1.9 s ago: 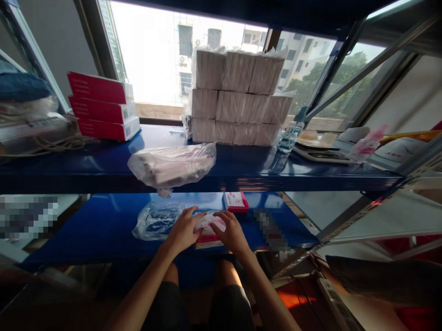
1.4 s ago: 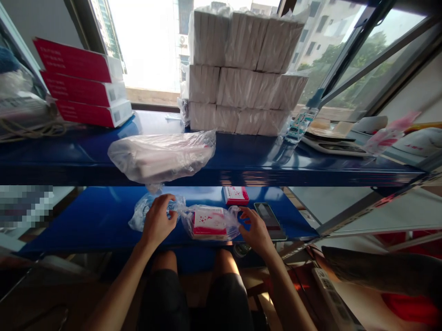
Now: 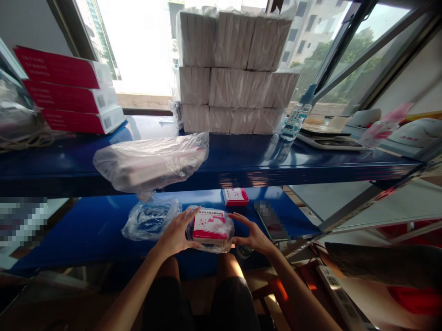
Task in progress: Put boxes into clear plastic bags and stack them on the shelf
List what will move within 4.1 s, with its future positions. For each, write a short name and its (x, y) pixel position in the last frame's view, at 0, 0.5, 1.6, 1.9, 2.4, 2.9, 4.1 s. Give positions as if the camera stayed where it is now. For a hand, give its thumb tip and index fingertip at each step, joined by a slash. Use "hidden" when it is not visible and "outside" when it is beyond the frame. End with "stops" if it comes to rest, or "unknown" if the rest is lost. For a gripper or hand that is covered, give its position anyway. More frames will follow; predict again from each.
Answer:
red and white box: (211, 226) (210, 223) (209, 225) (212, 215) (203, 214) (238, 194) (235, 192)
clear plastic bag: (211, 240) (210, 238) (210, 238) (210, 238) (210, 238) (208, 218) (193, 218)
left hand: (201, 245)/(200, 208) (200, 223)/(197, 217) (202, 228)/(189, 200) (198, 218)/(185, 201) (182, 206)/(183, 197) (230, 243)/(227, 224) (171, 216)/(167, 202)
right hand: (231, 239)/(229, 216) (215, 220)/(222, 216) (216, 222)/(220, 201) (219, 210)/(225, 200) (212, 210)/(215, 196) (241, 189)/(247, 188) (222, 216)/(219, 214)

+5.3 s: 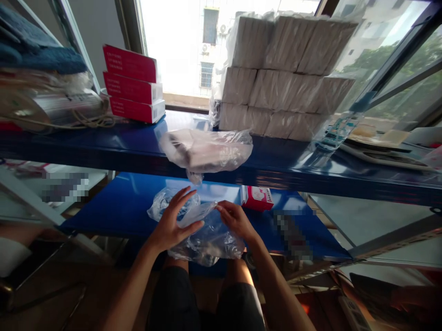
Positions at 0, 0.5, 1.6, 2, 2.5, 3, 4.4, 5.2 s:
clear plastic bag: (206, 236) (160, 196) (143, 209) stops
clear plastic bag: (166, 204) (166, 204) (198, 221) (203, 231) (210, 236) (204, 224) (147, 203) (149, 211)
left hand: (200, 224)/(196, 195) (143, 184)/(138, 179) (201, 218)/(199, 220) (201, 224)/(199, 228) (199, 221)/(191, 206) (174, 210)/(167, 197) unknown
right hand: (218, 207)/(215, 210) (194, 203)/(196, 192) (209, 219)/(211, 213) (212, 219)/(214, 226) (220, 222)/(221, 211) (222, 212)/(222, 215) (154, 206)/(150, 195) (173, 205)/(171, 198)

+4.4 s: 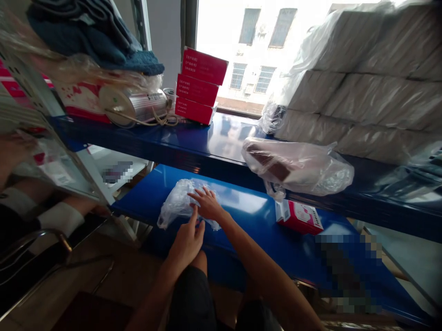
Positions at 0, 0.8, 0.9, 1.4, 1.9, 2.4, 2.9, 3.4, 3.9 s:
clear plastic bag: (189, 202) (194, 211) (208, 210) stops
clear plastic bag: (297, 167) (297, 167) (297, 167) (297, 167) (398, 282) (323, 288) (257, 239) (257, 242) (261, 240)
pale pink box: (287, 166) (287, 166) (287, 166) (287, 166) (413, 276) (329, 289) (259, 242) (262, 244) (264, 245)
right hand: (190, 204)/(187, 193) (211, 208)/(208, 200) (215, 212)/(209, 209) (355, 233)/(350, 206) unknown

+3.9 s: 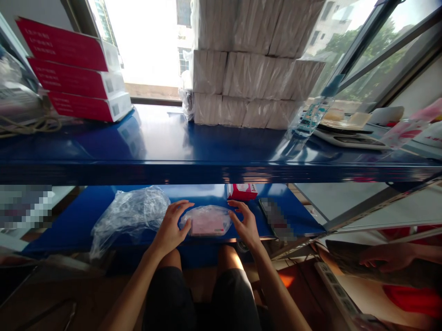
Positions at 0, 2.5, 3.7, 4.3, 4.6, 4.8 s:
clear plastic bag: (207, 221) (205, 224) (199, 207) (192, 208) stops
pale pink box: (208, 224) (205, 222) (240, 195) (231, 192) stops
left hand: (189, 216)/(194, 205) (197, 242)/(201, 214) (188, 215)/(189, 198) (215, 219)/(214, 207) (214, 219)/(212, 207) (215, 220)/(217, 206)
right hand: (230, 210)/(227, 203) (218, 239)/(208, 207) (246, 186)/(249, 185) (237, 186)/(235, 183) (226, 187)/(226, 184) (229, 189)/(228, 185)

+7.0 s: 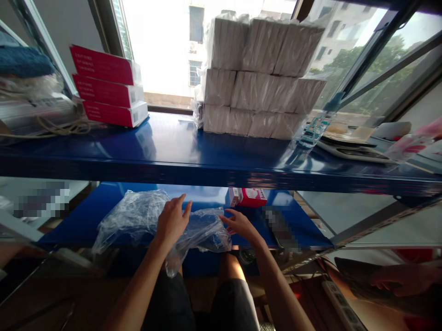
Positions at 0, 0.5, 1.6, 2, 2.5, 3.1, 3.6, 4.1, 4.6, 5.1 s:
clear plastic bag: (200, 234) (172, 230) (138, 212) (134, 212) stops
clear plastic bag: (198, 114) (198, 114) (198, 114) (198, 114) (198, 109) (197, 116) (206, 127) (217, 241) (205, 228) (211, 220)
pale pink box: hidden hidden hidden hidden hidden hidden (220, 124) (222, 254) (207, 231) (210, 222)
left hand: (190, 208)/(187, 204) (159, 211)/(159, 194) (150, 213)/(152, 200) (150, 203)/(162, 198) (195, 106)/(194, 105) (202, 110)/(192, 113) (232, 149)/(240, 152) (203, 237)/(216, 225) (197, 224)/(197, 227) (188, 218)/(194, 208)
right hand: (221, 214)/(222, 213) (199, 208)/(200, 200) (153, 220)/(152, 208) (160, 218)/(153, 220) (216, 132)/(213, 139) (224, 135)/(221, 140) (235, 115)/(228, 107) (222, 233)/(223, 214) (214, 226)/(213, 215) (227, 223)/(226, 213)

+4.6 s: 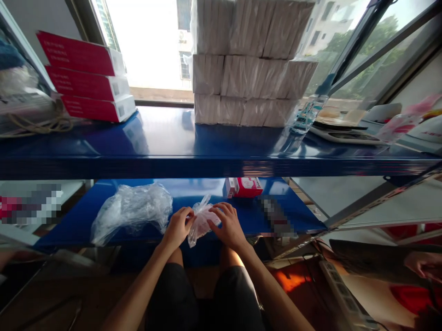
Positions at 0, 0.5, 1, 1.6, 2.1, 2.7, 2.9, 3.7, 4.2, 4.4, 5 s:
clear plastic bag: (203, 220) (209, 212) (210, 205) (210, 221) (210, 223) (209, 216) (206, 214) (195, 212) (192, 210) (197, 210) (201, 204)
pale pink box: (205, 222) (208, 214) (207, 216) (208, 220) (209, 224) (208, 208) (208, 208) (222, 207) (226, 187) stops
left hand: (195, 216)/(195, 219) (186, 211)/(191, 201) (186, 201)/(188, 200) (203, 207)/(213, 207) (197, 249)/(204, 216) (194, 220)/(201, 197) (192, 221)/(199, 195) (184, 218)/(183, 205) (215, 208)/(216, 196) (216, 211)/(219, 198) (174, 194)/(179, 186)
right hand: (211, 217)/(210, 206) (225, 213)/(223, 204) (234, 199)/(234, 196) (221, 208)/(211, 211) (223, 234)/(209, 205) (216, 223)/(214, 197) (211, 212)/(213, 191) (229, 209)/(233, 195) (225, 182)/(227, 180) (226, 186)/(227, 178) (214, 201)/(218, 200)

